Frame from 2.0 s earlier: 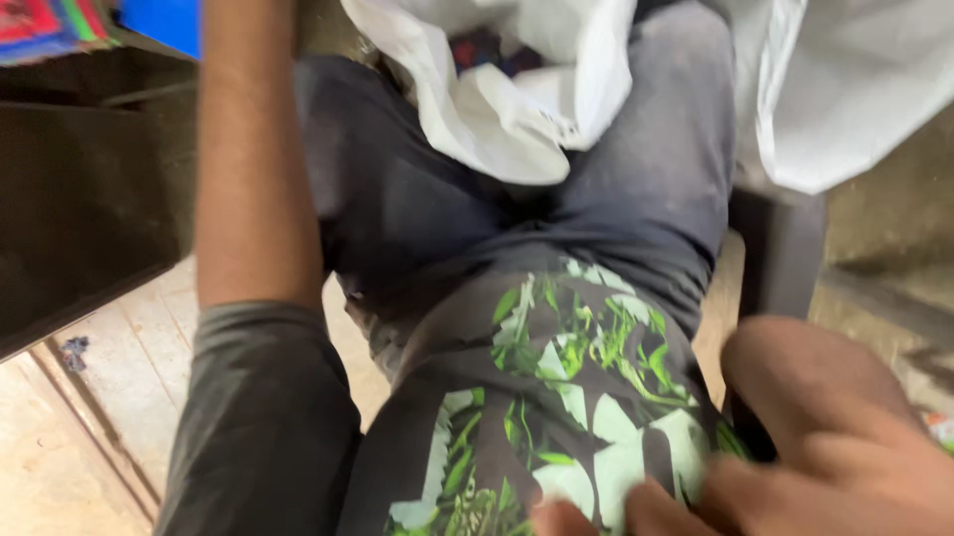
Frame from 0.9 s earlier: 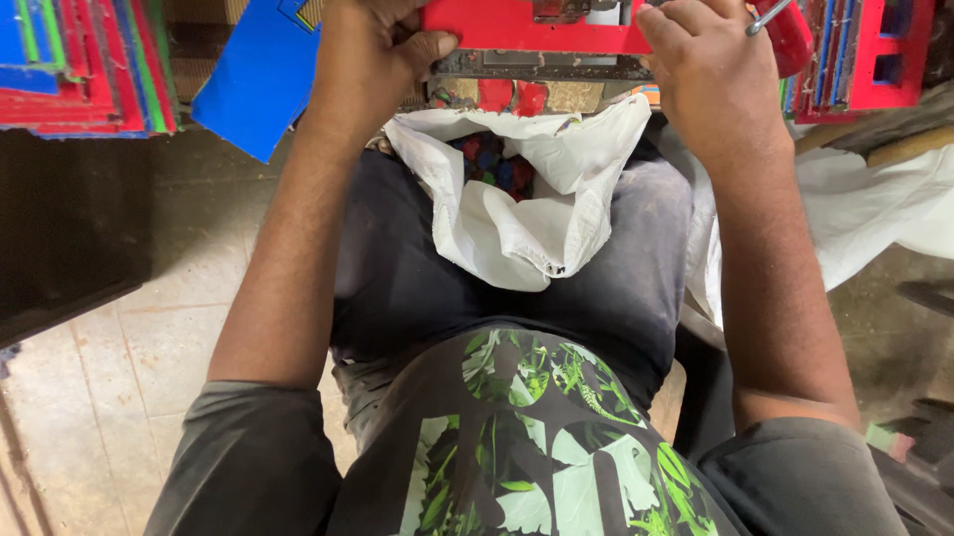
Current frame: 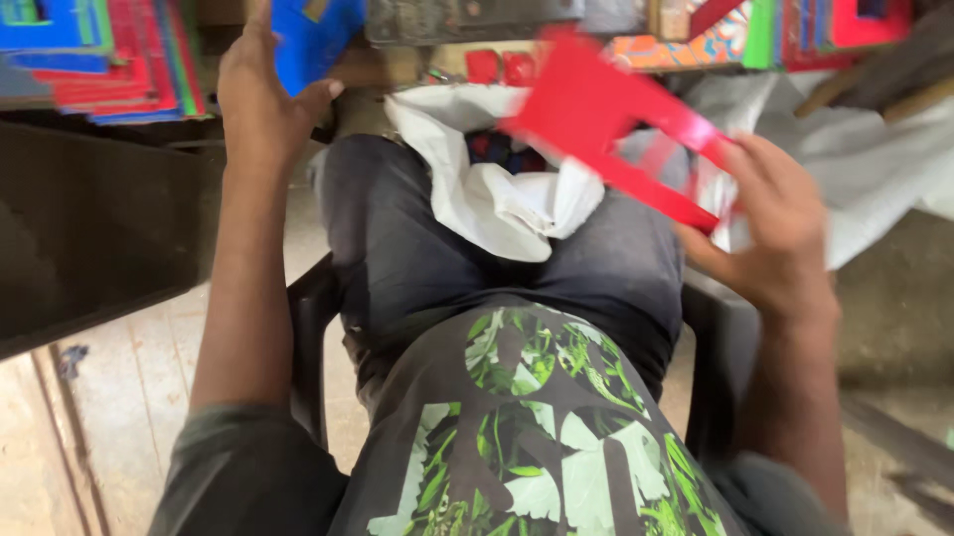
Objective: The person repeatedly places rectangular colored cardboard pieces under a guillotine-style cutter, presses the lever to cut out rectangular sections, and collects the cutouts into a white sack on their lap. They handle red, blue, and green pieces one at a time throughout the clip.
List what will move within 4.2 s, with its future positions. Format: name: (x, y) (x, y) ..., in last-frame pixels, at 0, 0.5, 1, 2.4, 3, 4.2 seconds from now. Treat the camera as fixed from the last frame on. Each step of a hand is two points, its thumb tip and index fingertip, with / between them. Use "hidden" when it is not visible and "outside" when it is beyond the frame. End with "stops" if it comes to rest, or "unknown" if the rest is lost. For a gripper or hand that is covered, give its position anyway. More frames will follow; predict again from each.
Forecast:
red cardboard piece with windows: (619, 131) (878, 54) (905, 12) (899, 21) stops
blue cardboard piece with windows: (313, 37) (317, 7) (312, 93) (552, 17) outside outside
left hand: (347, 101)/(275, 8) (316, 116)/(270, 59) (296, 193)/(236, 126) (442, 94)/(434, 39) (438, 27)/outside (440, 14)/outside
right hand: (686, 225)/(729, 152) (829, 113)/(883, 95) (877, 15)/outside (612, 80)/(616, 33) (637, 27)/outside (627, 12)/outside

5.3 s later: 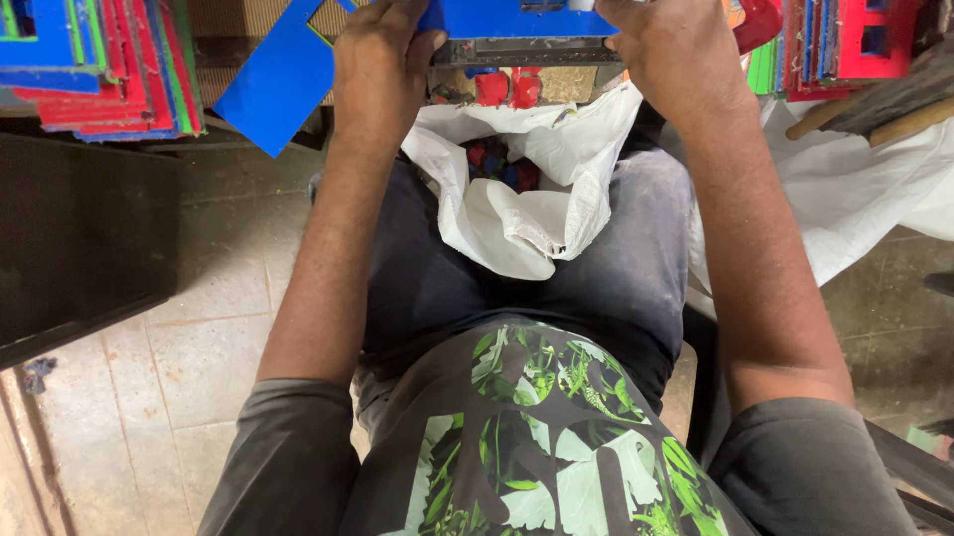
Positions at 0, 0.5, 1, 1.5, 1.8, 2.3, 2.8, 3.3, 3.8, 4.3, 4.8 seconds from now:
blue cardboard piece with windows: (510, 18) (606, 193) (845, 78) (840, 36) (879, 39) (916, 47) stops
blue cardboard piece with windows: (280, 77) (280, 77) (310, 36) (283, 108) (318, 176) (543, 89) (556, 62) (541, 41) (518, 30) (520, 16) (517, 14)
left hand: (438, 32)/outside (384, 194)/(344, 155) (305, 128)/(256, 71) (275, 196)/(216, 156) (274, 253)/(227, 198) (467, 142)/(455, 85) (483, 123)/(470, 59) (450, 105)/(443, 54) (436, 67)/(434, 24) (438, 47)/outside (444, 39)/outside
right hand: (617, 46)/(608, 10) (673, 274)/(676, 233) (803, 125)/(857, 84) (826, 45)/(861, 34) (853, 41)/(879, 28) (586, 141)/(588, 103) (590, 103)/(590, 73) (609, 91)/(593, 59) (637, 56)/(622, 36) (640, 37)/(629, 14) (641, 34)/(629, 13)

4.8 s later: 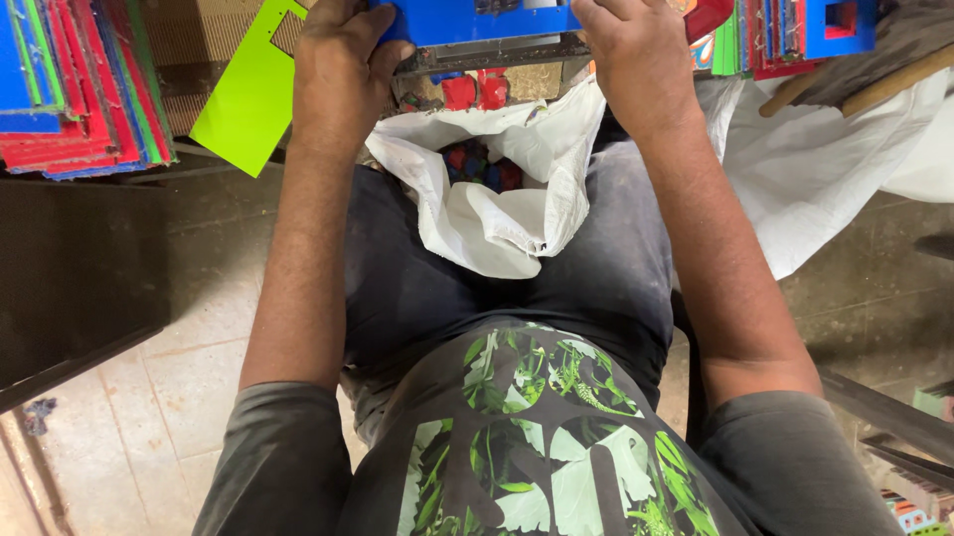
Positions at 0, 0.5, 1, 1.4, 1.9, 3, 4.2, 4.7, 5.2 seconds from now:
blue cardboard piece with windows: (474, 21) (472, 23) (465, 25) (459, 28) (529, 234) (799, 29) (848, 49) stops
lime green cardboard piece with windows: (252, 89) (252, 89) (252, 89) (252, 89) (252, 89) (262, 159) (513, 66) (479, 35) (471, 26)
left hand: (404, 51)/(386, 4) (410, 49)/outside (391, 23)/(363, 27) (384, 27)/(365, 22) (428, 236)/(430, 212) (254, 270)/(188, 229) (423, 137)/(421, 56) (401, 82)/(391, 39) (402, 51)/(389, 8)
right hand: (598, 31)/(583, 12) (600, 29)/(572, 4) (591, 24)/(567, 5) (586, 34)/(561, 13) (607, 284)/(613, 249) (830, 23)/(840, 28) (566, 108)/(567, 77) (592, 65)/(577, 40) (596, 39)/(577, 16)

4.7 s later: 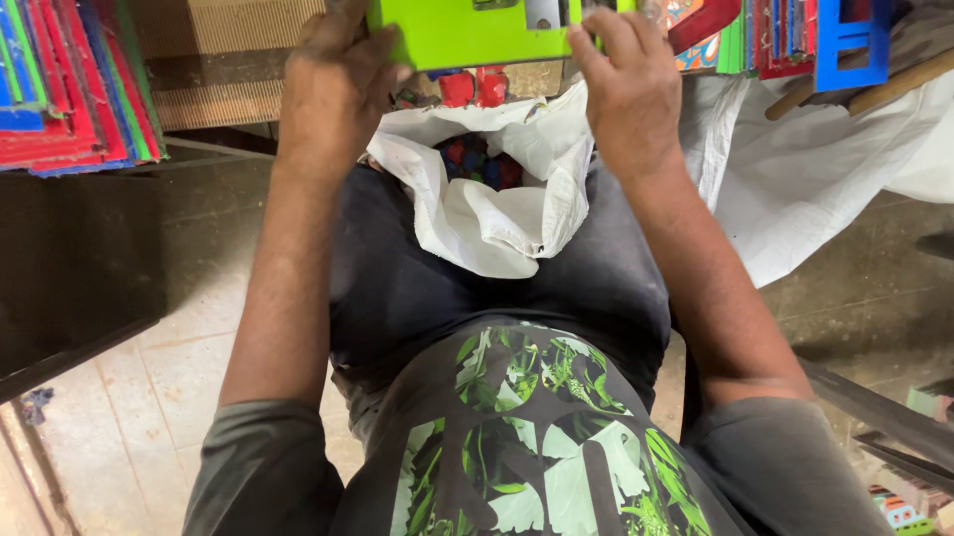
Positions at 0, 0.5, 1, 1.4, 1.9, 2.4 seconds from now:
left hand: (398, 79)/(389, 35) (400, 47)/(386, 3) (408, 43)/(384, 2) (404, 49)/(390, 4) (379, 17)/outside (379, 13)/outside
right hand: (592, 62)/(577, 36) (597, 36)/(578, 11) stops

